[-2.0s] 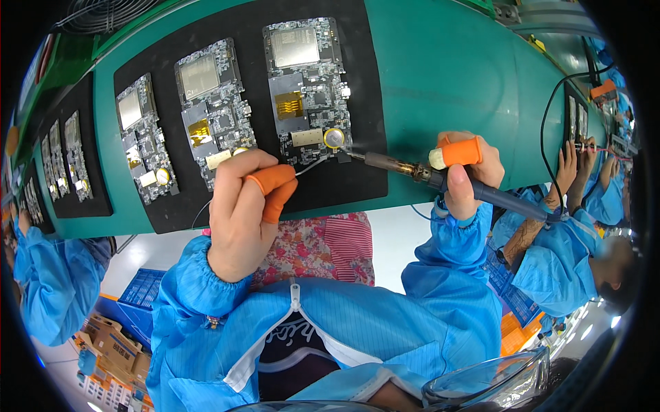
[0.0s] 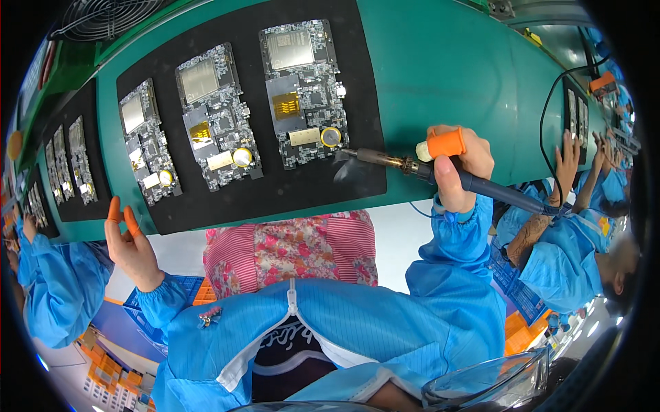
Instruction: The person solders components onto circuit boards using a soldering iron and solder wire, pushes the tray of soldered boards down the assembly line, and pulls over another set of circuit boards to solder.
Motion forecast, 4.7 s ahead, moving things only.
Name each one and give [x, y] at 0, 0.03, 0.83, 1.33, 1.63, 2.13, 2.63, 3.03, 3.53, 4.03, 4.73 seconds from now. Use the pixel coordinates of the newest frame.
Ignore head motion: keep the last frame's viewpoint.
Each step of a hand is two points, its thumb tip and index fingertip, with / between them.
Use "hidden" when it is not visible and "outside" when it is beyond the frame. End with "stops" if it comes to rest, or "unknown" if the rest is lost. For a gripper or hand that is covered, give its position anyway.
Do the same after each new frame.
soldering iron with dark blue handle: [438, 173] [439, 173] [464, 180] [518, 205] [498, 168] [438, 91] [280, 68] [78, 164] [55, 203] [84, 206] [95, 206]
thin solder wire: hidden hidden hidden hidden [419, 164] hidden hidden hidden [86, 226] [80, 213] [92, 209]
black tray with three circuit boards: [242, 118] [242, 118] [245, 114] [390, 89] [474, 59] stops
black tray with three circuit boards: [72, 163] [72, 163] [72, 163] [72, 163] [72, 163] [72, 163] [86, 152] [95, 150] [105, 139] [112, 145] [112, 145]
left hand: [127, 210]/[117, 197] [128, 212]/[119, 199] [150, 217]/[139, 194] [302, 173]/[290, 144] [407, 152]/[404, 109] [64, 212]/[59, 211] [82, 211]/[69, 203] [86, 211]/[70, 202] [90, 216]/[72, 205] [82, 219]/[75, 215] [97, 218]/[87, 218]
right hand: [436, 160]/[435, 147] [437, 161]/[436, 148] [476, 171]/[459, 150] [534, 206]/[529, 171] [539, 200]/[541, 178] [456, 129]/[464, 96] [360, 153]/[380, 96] [61, 183]/[88, 107] [58, 210]/[51, 182] [78, 201]/[83, 181] [90, 202]/[97, 186]

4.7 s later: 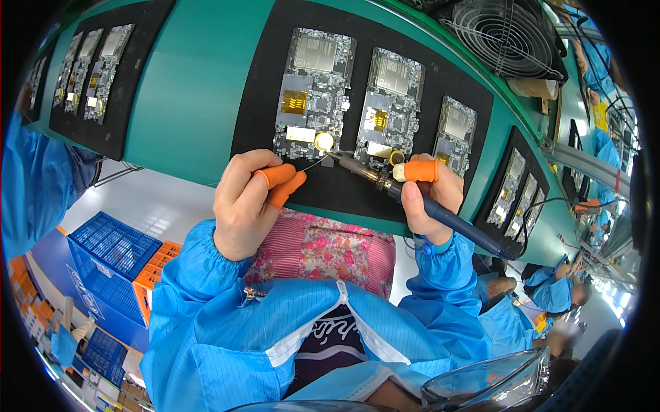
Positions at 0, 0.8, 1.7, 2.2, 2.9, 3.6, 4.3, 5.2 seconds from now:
soldering iron with dark blue handle: [412, 197] [409, 198] [423, 205] [413, 206] [408, 207] [472, 215] [461, 216] [462, 217]
thin solder wire: [309, 167] [233, 177] [235, 181] [316, 173] [326, 170] [371, 182] [384, 179] [381, 178]
left hand: [293, 179]/[284, 170] [308, 169]/[322, 151] [313, 171]/[323, 151] [296, 182]/[291, 170] [312, 177]/[309, 167] [342, 186]/[348, 175] [360, 187]/[365, 179] [361, 182]/[371, 164]
right hand: [401, 185]/[407, 173] [404, 191]/[408, 177] [427, 198]/[428, 177] [410, 200]/[413, 179] [398, 199]/[412, 180] [485, 209]/[473, 190] [461, 206]/[462, 194] [466, 210]/[464, 197]

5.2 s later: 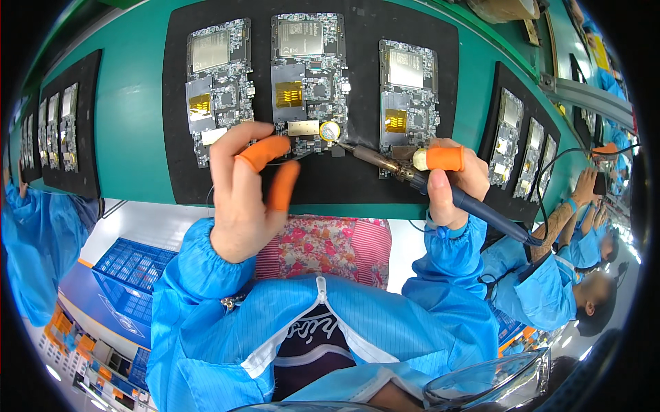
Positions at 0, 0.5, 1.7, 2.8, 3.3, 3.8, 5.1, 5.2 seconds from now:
soldering iron with dark blue handle: [428, 184] [422, 186] [490, 195] [479, 203] [479, 204] [475, 206] [502, 217] [503, 219]
thin solder wire: [304, 156] [313, 155] [388, 185] [409, 169] [401, 168] [393, 171] hidden hidden
left hand: [287, 164]/[279, 143] [289, 169]/[289, 158] [351, 184]/[354, 176] [389, 178]/[393, 173] [383, 176]/[394, 158] [367, 181]/[373, 173] [158, 151]/[154, 126] [158, 152]/[153, 127]
right hand: [429, 174]/[429, 157] [417, 173]/[416, 157] [503, 189]/[491, 160] [484, 194]/[480, 176] [484, 194]/[479, 177] [480, 199]/[476, 181] [519, 216]/[507, 192] [519, 216]/[508, 193]

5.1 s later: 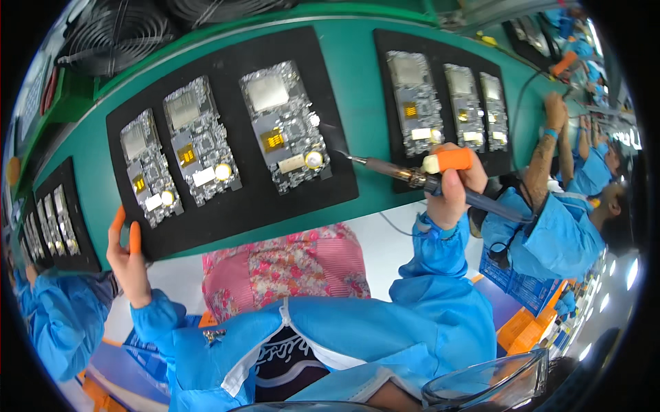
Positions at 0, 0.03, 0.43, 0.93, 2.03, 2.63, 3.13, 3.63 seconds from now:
soldering iron with dark blue handle: [438, 186] [441, 188] [486, 216] [505, 225] hidden hidden [403, 139] [349, 190]
black tray with three circuit boards: [222, 142] [223, 140] [254, 133] [372, 109] [440, 86] stops
black tray with three circuit boards: [60, 221] [60, 221] [60, 221] [60, 221] [60, 221] [62, 225] [136, 198] [180, 159]
left hand: [132, 226]/[124, 209] [131, 227]/[124, 209] [150, 203]/[138, 174] [271, 156]/[243, 115] [164, 167]/[172, 146] [101, 273]/[106, 270] [206, 263]/[237, 272] [208, 261]/[230, 251]
right hand: [455, 176]/[438, 157] [455, 177]/[439, 158] [499, 210]/[493, 181] [520, 220]/[517, 195] [470, 149]/[482, 132] [427, 133]/[442, 124] [428, 137]/[421, 103] [358, 170]/[346, 129]

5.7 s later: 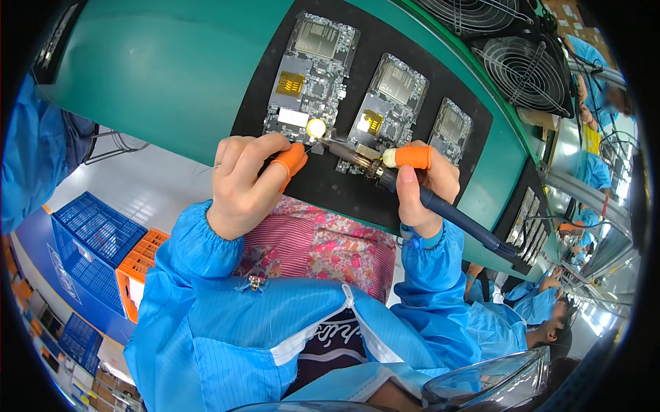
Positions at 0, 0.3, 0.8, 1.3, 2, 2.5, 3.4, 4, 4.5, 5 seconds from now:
soldering iron with dark blue handle: [402, 185] [403, 186] [398, 188] [395, 187] [418, 203] [456, 224] [442, 222] stops
thin solder wire: [308, 148] [298, 154] [295, 156] [303, 148] [277, 153] [367, 188] [364, 184] [358, 183] [356, 181] [365, 178]
left hand: [289, 161]/[290, 153] [296, 166]/[292, 139] [275, 163]/[268, 153] [282, 157]/[282, 144] [270, 163]/[263, 143] [331, 190]/[343, 186] [341, 195]/[344, 186] [335, 184]/[347, 167] [330, 188]/[337, 178] [342, 181]/[345, 181]
right hand: [400, 168]/[400, 156] [399, 169]/[400, 158] [395, 173]/[396, 161] [389, 172]/[392, 160] [421, 187]/[421, 170] [467, 216]/[459, 196] [442, 211]/[443, 199] [444, 214]/[446, 200] [438, 216]/[434, 195] [436, 212]/[440, 201]

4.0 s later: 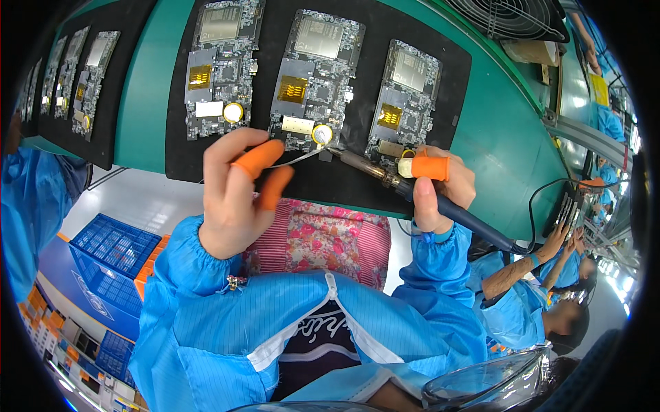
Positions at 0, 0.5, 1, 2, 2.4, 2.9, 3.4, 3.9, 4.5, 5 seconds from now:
soldering iron with dark blue handle: [415, 194] [409, 192] [408, 194] [410, 193] [444, 199] [476, 213] [467, 212] stops
thin solder wire: [297, 160] [301, 158] [310, 152] [282, 157] [301, 171] [382, 185] [381, 180] [388, 175] [380, 174] [393, 171]
left hand: [277, 166]/[274, 145] [276, 170]/[274, 159] [287, 160]/[283, 160] [257, 173]/[247, 163] [274, 177]/[245, 166] [347, 195]/[351, 185] [350, 191]/[356, 181] [358, 181]/[368, 174] [354, 186]/[362, 175] [363, 181]/[377, 172]
right hand: [415, 181]/[416, 164] [404, 186]/[403, 159] [402, 181]/[407, 165] [404, 176]/[409, 166] [450, 185]/[444, 163] [485, 211]/[475, 190] [468, 202]/[467, 187] [468, 204]/[466, 188] [463, 204]/[459, 189] [463, 202]/[459, 189]

